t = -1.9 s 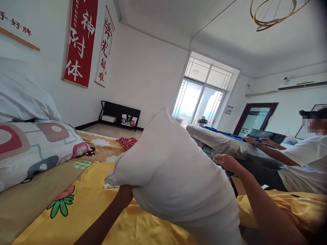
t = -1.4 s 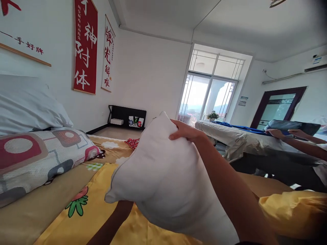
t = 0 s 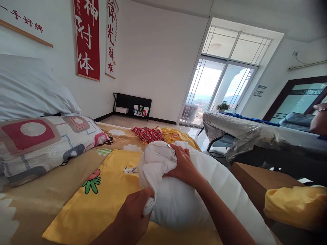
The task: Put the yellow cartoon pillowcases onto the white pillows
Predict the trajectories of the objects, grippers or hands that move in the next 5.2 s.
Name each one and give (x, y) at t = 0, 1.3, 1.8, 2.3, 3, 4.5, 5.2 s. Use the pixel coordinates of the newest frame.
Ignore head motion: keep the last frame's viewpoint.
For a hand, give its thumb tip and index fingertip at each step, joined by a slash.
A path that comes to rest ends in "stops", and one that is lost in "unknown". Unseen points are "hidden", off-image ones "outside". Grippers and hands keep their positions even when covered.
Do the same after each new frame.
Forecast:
white pillow: (197, 191) (185, 173) (216, 153) (201, 185) (193, 175) (199, 184) (200, 182)
yellow cartoon pillowcase: (130, 197) (130, 197) (149, 202) (136, 203) (127, 189) (124, 192) (134, 202)
left hand: (149, 204)/(155, 199) (130, 172)/(135, 171) (154, 197)/(153, 190) (131, 187)/(135, 189) (135, 166)/(135, 166) (135, 160)/(136, 159) (138, 166)/(140, 165)
right hand: (161, 172)/(165, 148) (174, 146)/(166, 137) (204, 113)/(205, 113) (137, 166)/(139, 164) (150, 164)/(147, 166) (140, 167)/(138, 163) (148, 177)/(142, 175)

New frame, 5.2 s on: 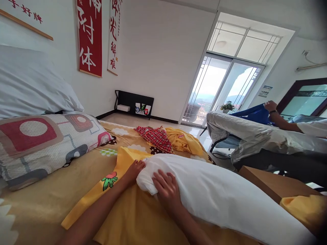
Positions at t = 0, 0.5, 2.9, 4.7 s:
white pillow: (220, 194) (219, 180) hidden (213, 200)
yellow cartoon pillowcase: (143, 211) (154, 204) (158, 205) (125, 215)
left hand: (144, 170)/(147, 169) (142, 179)/(145, 175) (187, 197)/(181, 199) (148, 158)/(147, 160)
right hand: (159, 184)/(152, 182) (158, 159)/(153, 160) unknown

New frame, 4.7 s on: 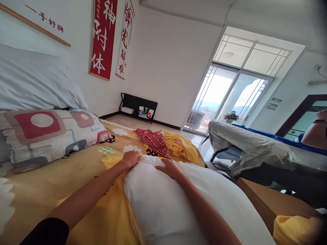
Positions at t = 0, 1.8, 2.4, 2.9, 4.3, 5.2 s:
white pillow: (197, 204) (229, 220) (227, 217) (211, 207) (210, 211) (206, 200)
yellow cartoon pillowcase: (110, 208) (149, 162) (149, 162) (147, 163) (154, 172) (157, 171)
left hand: (140, 157)/(139, 159) (187, 171)/(189, 168) (171, 158)/(164, 155) (120, 147)/(118, 140) (132, 146)/(134, 141) (123, 148)/(136, 153)
right hand: (156, 167)/(160, 164) (176, 171)/(174, 171) (189, 163)/(189, 166) (172, 150)/(179, 158) (209, 170)/(205, 166) (141, 173)/(143, 168)

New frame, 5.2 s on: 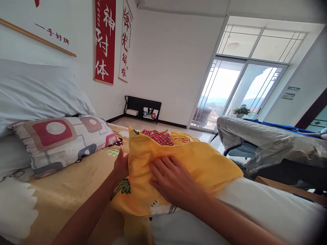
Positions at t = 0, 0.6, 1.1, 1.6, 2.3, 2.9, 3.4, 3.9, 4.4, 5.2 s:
white pillow: (225, 204) (216, 198) (216, 199) (211, 197) (214, 202) (214, 199) (209, 209) (213, 209) (230, 207) (237, 208)
yellow cartoon pillowcase: (169, 174) (163, 177) (164, 178) (162, 178) (163, 181) (162, 180) (160, 186) (155, 179) (165, 153) (172, 149)
left hand: (133, 151)/(145, 155) (139, 160)/(134, 164) (136, 169)/(137, 166) (140, 164)/(139, 162) (137, 160)/(136, 161) (134, 156)/(139, 159) (131, 175)/(135, 172) (131, 156)/(138, 157) (142, 167)/(145, 165) (134, 169)/(133, 177)
right hand: (153, 176)/(155, 171) (151, 187)/(155, 190) (149, 192)/(150, 192) (148, 184)/(146, 183) (144, 197)/(143, 198) (142, 204)/(143, 204) (147, 163)/(157, 165) (163, 169)/(167, 166) (178, 139)/(182, 143) (201, 127)/(205, 132)

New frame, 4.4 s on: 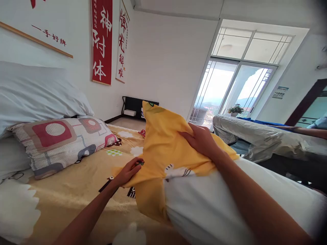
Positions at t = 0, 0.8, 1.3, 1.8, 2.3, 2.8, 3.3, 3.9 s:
white pillow: (222, 194) (228, 195) (230, 195) (233, 190) (220, 204) (221, 200) (227, 202) (218, 203)
yellow cartoon pillowcase: (163, 150) (170, 146) (165, 145) (167, 143) (152, 169) (152, 172) (152, 174) (149, 175)
left hand: (142, 163)/(145, 162) (135, 166)/(133, 174) (164, 209)/(157, 207) (175, 208)/(177, 215) (170, 201)/(169, 209) (174, 204)/(170, 206) (182, 191)/(184, 201) (176, 204)/(175, 215)
right hand: (175, 136)/(179, 140) (197, 125)/(200, 129) (189, 126)/(192, 130) (193, 122)/(195, 126) (174, 165)/(172, 156) (205, 219)/(187, 201) (186, 191)/(179, 190) (203, 220)/(188, 198)

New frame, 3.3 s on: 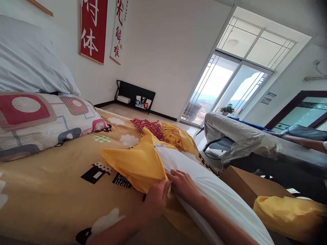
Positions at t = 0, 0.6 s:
white pillow: (209, 194) (201, 194)
left hand: (168, 182)/(169, 191) (161, 193)/(159, 203)
right hand: (172, 181)/(165, 180) (184, 208)/(173, 187)

